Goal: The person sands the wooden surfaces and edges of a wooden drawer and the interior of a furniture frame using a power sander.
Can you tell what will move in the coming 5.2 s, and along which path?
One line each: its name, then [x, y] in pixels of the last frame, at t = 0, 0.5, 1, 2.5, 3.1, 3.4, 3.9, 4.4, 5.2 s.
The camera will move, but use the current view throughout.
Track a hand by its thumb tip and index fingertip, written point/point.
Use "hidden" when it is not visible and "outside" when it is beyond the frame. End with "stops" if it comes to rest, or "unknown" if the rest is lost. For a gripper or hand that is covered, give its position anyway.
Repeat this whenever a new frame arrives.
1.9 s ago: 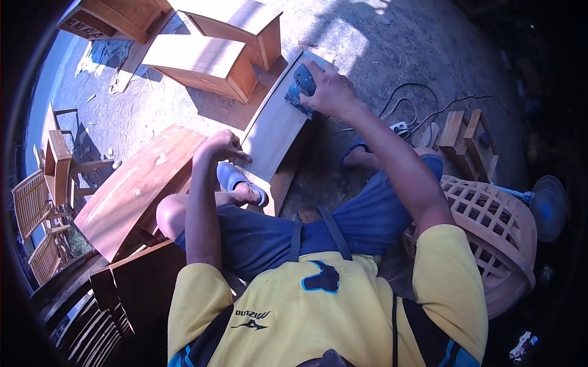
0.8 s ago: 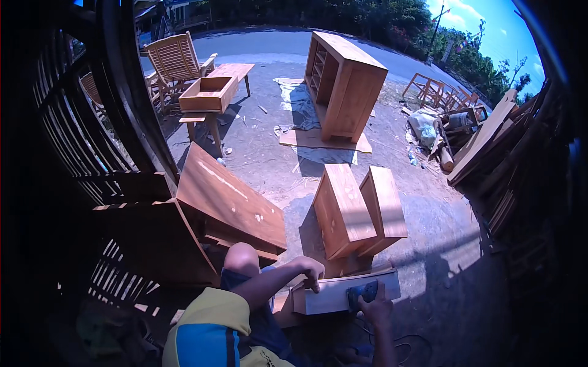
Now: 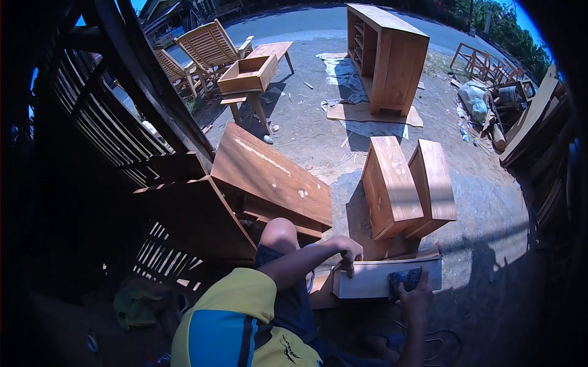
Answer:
blue power sander: [404, 283] [429, 311] [434, 322] [439, 323] [415, 280] [346, 290] [411, 285] [424, 278] [367, 279]
wooden drawer with metal runners: [384, 280] [391, 276] [387, 277] [406, 272] [379, 281] [388, 284] [384, 283] [385, 281] [389, 280]
left hand: [349, 277]/[354, 269] [389, 285]/[405, 243] [415, 281]/[438, 246] [362, 295]/[363, 244] [332, 296]/[341, 258] [341, 263]/[346, 264] [362, 268]/[363, 265] [364, 266]/[360, 265] [369, 264]/[371, 266]
right hand: [402, 287]/[424, 267] [436, 310]/[453, 311] [436, 322]/[451, 326] [439, 324]/[460, 321] [414, 281]/[439, 264] [342, 300]/[367, 277] [409, 289]/[432, 272] [421, 281]/[444, 263] [360, 284]/[386, 265]

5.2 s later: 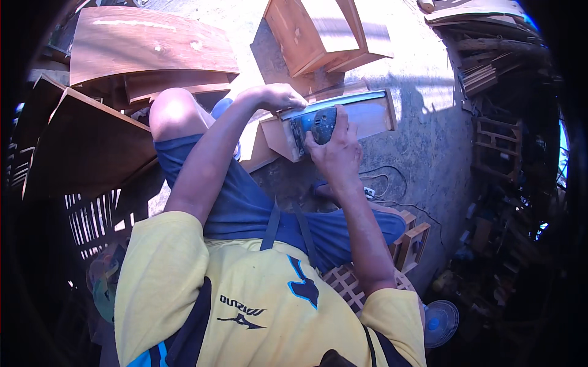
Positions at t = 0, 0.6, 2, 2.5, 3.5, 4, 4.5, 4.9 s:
blue power sander: [314, 127] [340, 132] [317, 141] [375, 106] [321, 122] [293, 136] [353, 133] [293, 163]
left hand: [304, 107]/[305, 109] [305, 105]/[295, 109] [298, 106]/[292, 105] [297, 105]/[296, 105] [299, 105]/[301, 104] stops
right hand: [307, 134]/[335, 106] [329, 139]/[356, 113] [318, 153]/[337, 119] [375, 114]/[393, 91] [321, 132]/[344, 102] [289, 144]/[317, 110] [345, 138]/[373, 115] [285, 185]/[299, 145]

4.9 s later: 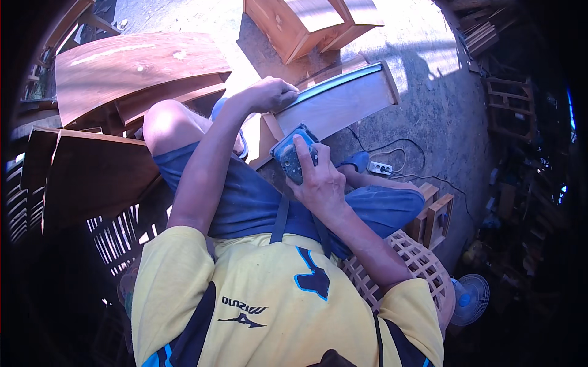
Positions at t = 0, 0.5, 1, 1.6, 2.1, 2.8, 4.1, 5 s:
blue power sander: [294, 152] [298, 146] [332, 115] [297, 144] [366, 121] [386, 114] [368, 104] [329, 125]
left hand: [297, 96]/[297, 95] [295, 95]/[297, 93] [287, 96]/[285, 94] [285, 94]/[284, 93] [298, 89]/[294, 81] [303, 90]/[299, 80] [306, 86]/[304, 84] [302, 92]/[303, 89]
right hand: [290, 175]/[296, 133] [300, 164]/[312, 124] [329, 125]/[360, 94] [288, 160]/[307, 120] [358, 131]/[392, 117] [390, 119]/[397, 126] [362, 111]/[388, 87] [328, 136]/[351, 102]

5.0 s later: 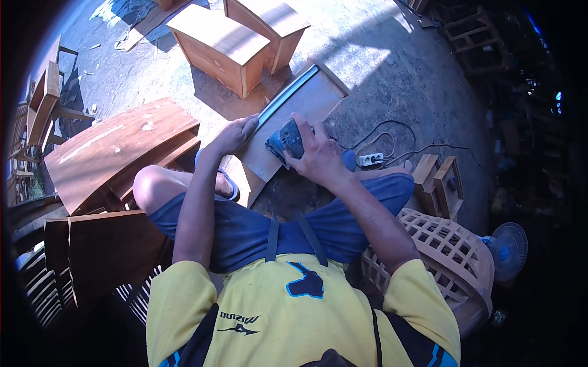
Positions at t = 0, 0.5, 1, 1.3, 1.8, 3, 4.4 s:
blue power sander: [287, 142] [310, 115] [363, 140] [378, 141] [378, 136] [404, 146] [254, 114]
wooden drawer with metal runners: [294, 117] [285, 119] [285, 115] [278, 117] [275, 124] [294, 119] [290, 110]
left hand: [256, 121]/[259, 117] [252, 118]/[254, 112] [323, 94]/[330, 70] [325, 125]/[337, 118] [309, 138]/[301, 130] [294, 87]/[267, 100] [224, 119]/[241, 121]
right hand: [290, 153]/[298, 113] [310, 127]/[328, 95] [366, 139]/[385, 133] [382, 142]/[401, 143] [385, 138]/[401, 141] [410, 149]/[424, 157] [257, 115]/[263, 76]

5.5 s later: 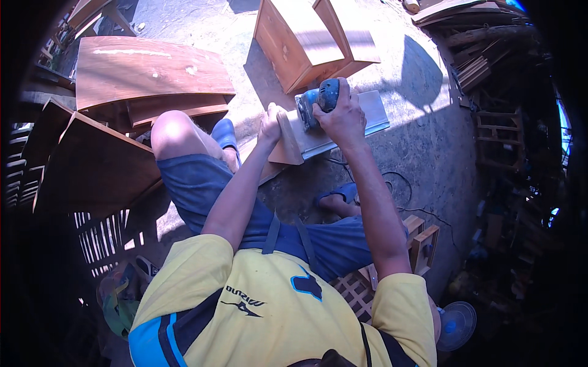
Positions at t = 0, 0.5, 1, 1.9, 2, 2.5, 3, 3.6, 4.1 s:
blue power sander: [316, 104] [304, 99] [379, 92] [364, 96] [342, 102] [375, 102] [325, 117] [304, 104] [386, 97]
left hand: [275, 106]/[284, 113] [277, 106]/[285, 111] [266, 108]/[269, 106] [272, 115]/[272, 113] [271, 116]/[271, 114] [273, 118]/[272, 113] [281, 114]/[281, 114] stops
right hand: [314, 108]/[339, 79] [302, 104]/[327, 76] [374, 88]/[396, 76] [365, 97]/[386, 80] [342, 107]/[363, 83] [374, 103]/[394, 83] [325, 124]/[349, 94] [305, 113]/[332, 83] [383, 93]/[406, 83]

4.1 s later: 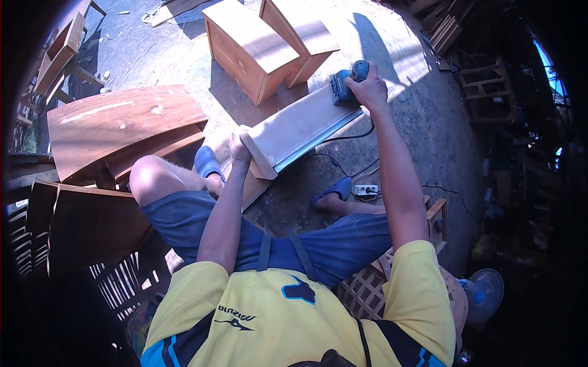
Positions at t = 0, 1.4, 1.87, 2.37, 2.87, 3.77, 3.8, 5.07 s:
blue power sander: [347, 83] [266, 166] [267, 179] [247, 158] [234, 133] [272, 190] [268, 183] [234, 140]
right hand: [342, 80]/[364, 63] [267, 171]/[276, 128] [272, 187]/[275, 144] [254, 168]/[259, 124] [243, 141]/[248, 100] [275, 197]/[282, 155] [272, 192]/[280, 149] [241, 156]/[239, 114]

